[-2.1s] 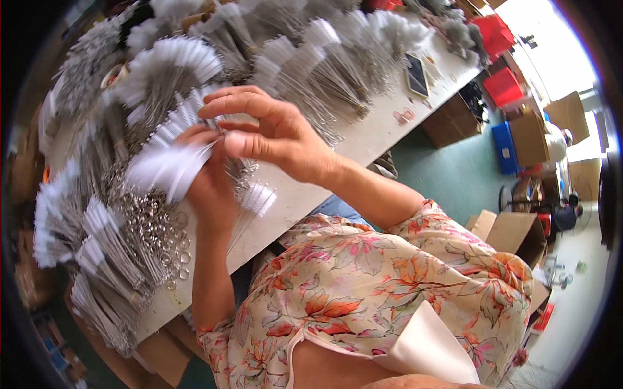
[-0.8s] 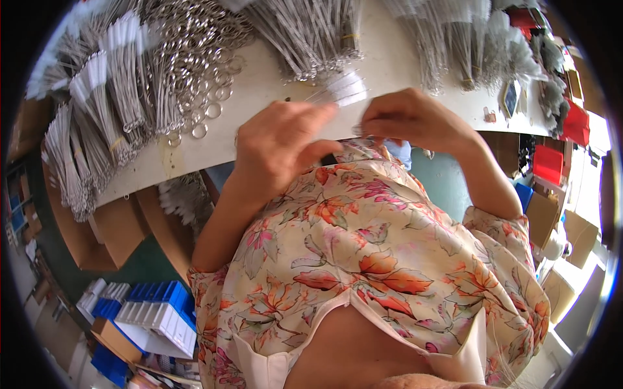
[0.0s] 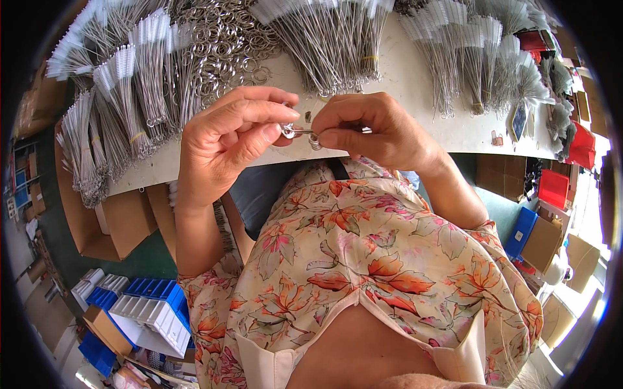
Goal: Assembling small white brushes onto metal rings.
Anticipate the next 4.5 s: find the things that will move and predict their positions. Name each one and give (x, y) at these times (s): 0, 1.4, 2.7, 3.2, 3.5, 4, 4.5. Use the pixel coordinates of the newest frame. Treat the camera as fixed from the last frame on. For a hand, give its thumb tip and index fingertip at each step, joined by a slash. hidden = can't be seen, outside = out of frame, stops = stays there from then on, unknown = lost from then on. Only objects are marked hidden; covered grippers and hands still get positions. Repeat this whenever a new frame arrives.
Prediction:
metal ring with white brushes: (300, 131) (311, 114) (311, 100) (385, 98) (445, 143) (457, 150) (450, 153)
bunch of white wire brushes: (326, 141) (328, 74) hidden hidden hidden hidden hidden
left hand: (275, 123)/(285, 110) (279, 78)/(282, 44) (252, 71)/(256, 46) (389, 47)/(409, 19) (484, 115)/(507, 99) (511, 134)/(531, 121) (519, 127)/(536, 103)
right hand: (325, 137)/(319, 131) (316, 51)/(301, 62) (365, 157)/(361, 149) (536, 186)/(538, 188) (553, 193)/(561, 193) (514, 161)/(536, 158) (545, 143)/(553, 144)

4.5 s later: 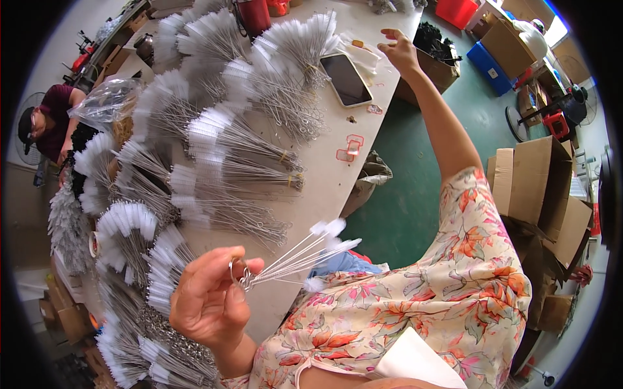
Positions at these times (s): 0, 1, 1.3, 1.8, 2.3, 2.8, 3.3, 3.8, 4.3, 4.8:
metal ring with white brushes: (290, 263) (248, 272) (255, 269) (240, 281) (230, 289) (237, 295) (236, 312) (228, 359) outside (274, 367)
left hand: (236, 284)/(222, 252) (207, 312)/(186, 288) (210, 309)/(194, 288) (211, 329)/(178, 314) (199, 294)/(183, 282) (198, 297)/(202, 292) (194, 319)/(201, 312) (197, 367)/(193, 357) outside (289, 354)/(279, 351)
right hand: (379, 44)/(383, 30) (354, 34)/(364, 22) (380, 39)/outside outside/(118, 360) (224, 285)/(218, 277) (221, 288)/(220, 284) (219, 308)/(218, 304) (223, 356)/(218, 351) outside/(210, 388) (271, 346)/(269, 341)

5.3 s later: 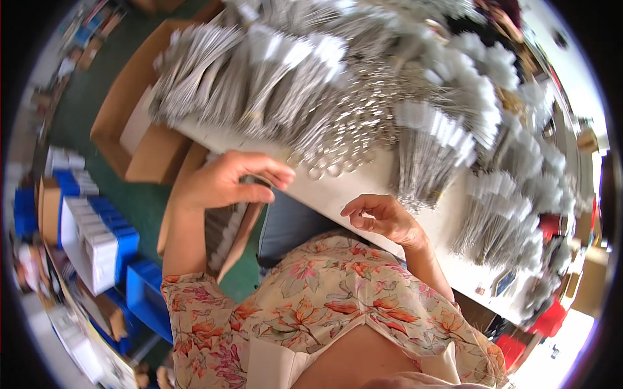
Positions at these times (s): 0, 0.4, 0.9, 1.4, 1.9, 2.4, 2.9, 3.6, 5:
white brush set with metal ring: hidden hidden (449, 79) (468, 60) (504, 105) (492, 114) (520, 141) (484, 117) (393, 249)
few thin white brushes: hidden hidden (317, 1) (375, 29) (359, 27) (368, 16) (372, 30) hidden hidden
left hand: (272, 201)/(291, 175) (321, 1)/(319, 0) (318, 6)/(312, 7) (379, 41)/(368, 36) (362, 30)/(358, 33) (373, 5)/(369, 6) (360, 25)/(364, 33) (483, 151)/(492, 144) (389, 208)/(406, 203)
right hand: (355, 222)/(347, 215) (459, 202)/(449, 192) (472, 73)/(471, 69) (478, 54)/(477, 57) (514, 108)/(515, 111) (497, 130)/(496, 130) (525, 150)/(528, 153) (488, 138)/(472, 138) (408, 247)/(407, 253)

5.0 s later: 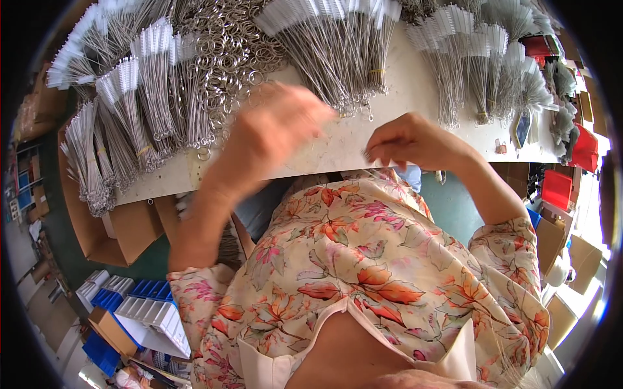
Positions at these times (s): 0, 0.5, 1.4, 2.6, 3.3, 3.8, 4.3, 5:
white brush set with metal ring: (375, 156) (331, 93) (289, 99) (329, 142) stops
bunch of white wire brushes: hidden hidden hidden (355, 26) (406, 1) (433, 45) (542, 72) (532, 36)
small metal ring: hidden (254, 71) (263, 111) (274, 170) stops
left hand: (316, 131)/(327, 115) (260, 65)/(258, 63) (255, 121)/(246, 88) (170, 77)/(164, 82) (103, 145)/(105, 149) (91, 142)/(93, 140) (98, 110)/(109, 104) (405, 44)/(411, 26)
right hand: (375, 156)/(379, 161) (344, 90)/(336, 91) (289, 108)/(279, 112) (353, 33)/(351, 28) outside (437, 60)/(440, 60) (536, 67)/(536, 68) (524, 49)/(503, 29)

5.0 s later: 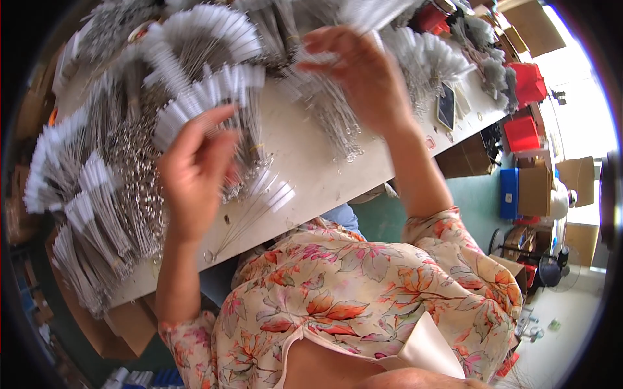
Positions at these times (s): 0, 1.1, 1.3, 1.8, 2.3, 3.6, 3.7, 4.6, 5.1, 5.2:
white brush set with metal ring: (251, 214) (251, 214) (250, 214) (249, 215) (212, 251) (232, 226) (210, 240) (176, 256) (186, 252) (186, 251)
bunch of white wire brushes: (355, 24) (212, 227) (224, 246) (404, 169) (233, 246) (289, 211) (257, 210) hidden hidden hidden
small metal ring: (208, 256) hidden hidden (209, 251) hidden (199, 244) (192, 248) (161, 241) (166, 242) (168, 244)
left hand: (231, 134)/(233, 112) (218, 250)/(192, 203) (228, 259)/(211, 245) (200, 251)/(195, 247) (213, 260)/(193, 244) (200, 247)/(196, 250) (195, 250)/(193, 253) (161, 245)/(139, 231) (162, 243)/(156, 226) (161, 240)/(156, 224)
right hand: (351, 47)/(322, 45) (213, 223)/(216, 229) (228, 242)/(237, 252) (344, 185)/(344, 184) (223, 243)/(219, 244) (255, 236)/(251, 234) (228, 247)/(224, 244) (158, 235)/(162, 228) (177, 242)/(174, 231) (178, 237)/(178, 233)

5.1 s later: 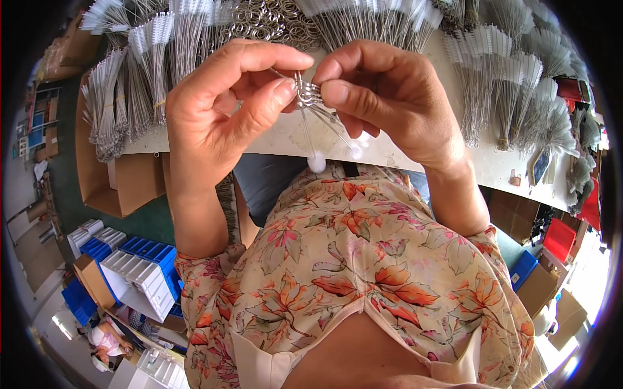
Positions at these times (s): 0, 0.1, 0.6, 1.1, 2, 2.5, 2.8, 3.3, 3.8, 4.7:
white brush set with metal ring: (321, 115) (317, 115) (299, 109) (240, 110) (208, 148) hidden hidden hidden hidden hidden
small metal ring: (299, 88) (295, 92) (272, 83) (241, 80) hidden hidden hidden hidden hidden hidden
left hand: (292, 84)/(298, 60) (288, 82)/(291, 61) (254, 76)/(278, 68) (200, 76)/(223, 70) (223, 139)/(221, 136) (143, 188)/(141, 184) (133, 0)/outside outside outside outside
right hand: (323, 94)/(318, 82) (326, 90)/(318, 88) (313, 103)/(306, 90) (270, 113)/(270, 92) (266, 164)/(265, 162) (261, 173)/(262, 167) (346, 58)/(341, 57) outside outside outside

